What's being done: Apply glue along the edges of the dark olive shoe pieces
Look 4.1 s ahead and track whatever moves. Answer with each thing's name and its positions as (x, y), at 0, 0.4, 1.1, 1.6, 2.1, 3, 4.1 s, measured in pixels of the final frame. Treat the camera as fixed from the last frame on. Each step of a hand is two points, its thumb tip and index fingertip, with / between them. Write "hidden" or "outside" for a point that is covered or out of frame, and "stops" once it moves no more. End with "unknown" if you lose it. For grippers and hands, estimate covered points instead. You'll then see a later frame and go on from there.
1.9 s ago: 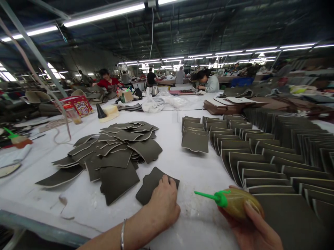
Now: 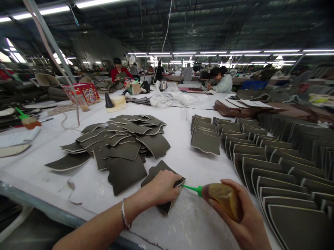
amber glue bottle with green nozzle: (222, 198) (220, 197) (221, 198) (219, 198) (215, 214) (221, 203) (220, 195)
right hand: (214, 196)/(221, 183) (213, 193)/(220, 182) (215, 193)/(222, 183) (215, 197)/(221, 186) (213, 206)/(217, 194) (215, 200)/(223, 189) (214, 193)/(220, 181)

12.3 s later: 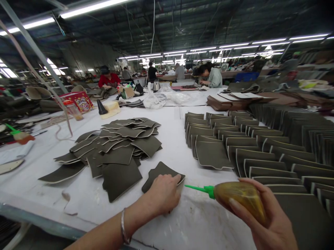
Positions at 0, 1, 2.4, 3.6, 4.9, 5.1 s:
amber glue bottle with green nozzle: hidden (219, 188) (214, 207) (215, 205) (220, 195) (220, 189)

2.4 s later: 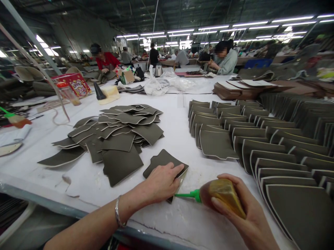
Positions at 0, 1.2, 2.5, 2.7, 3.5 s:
amber glue bottle with green nozzle: (220, 197) (222, 195) (226, 185) (227, 179) (228, 201)
right hand: (216, 191)/(221, 177) (219, 191)/(223, 177) (221, 183)/(227, 169) (221, 180)/(229, 168) (225, 196)/(226, 184)

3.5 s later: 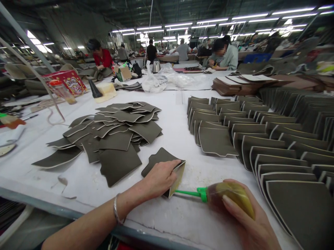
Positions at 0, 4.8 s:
dark olive shoe piece: (163, 170) (218, 145)
dark olive shoe piece: (147, 131) (154, 170)
left hand: (173, 172)/(184, 162) (172, 187)/(172, 170)

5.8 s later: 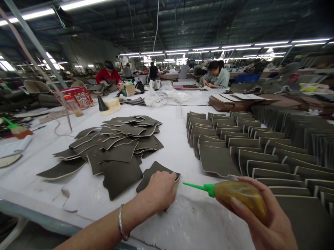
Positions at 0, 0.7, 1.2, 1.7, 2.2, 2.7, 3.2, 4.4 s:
amber glue bottle with green nozzle: (238, 199) (209, 186) (212, 185) (213, 183) (211, 189) (210, 198) (210, 204) (215, 185)
left hand: (169, 186)/(172, 185) (169, 184)/(178, 178) stops
right hand: (232, 197)/(238, 179) (202, 186)/(208, 171) (204, 183)/(211, 170) (207, 181)/(213, 171) (205, 188)/(210, 176) (204, 198)/(209, 184) (205, 199)/(208, 184) (209, 184)/(216, 172)

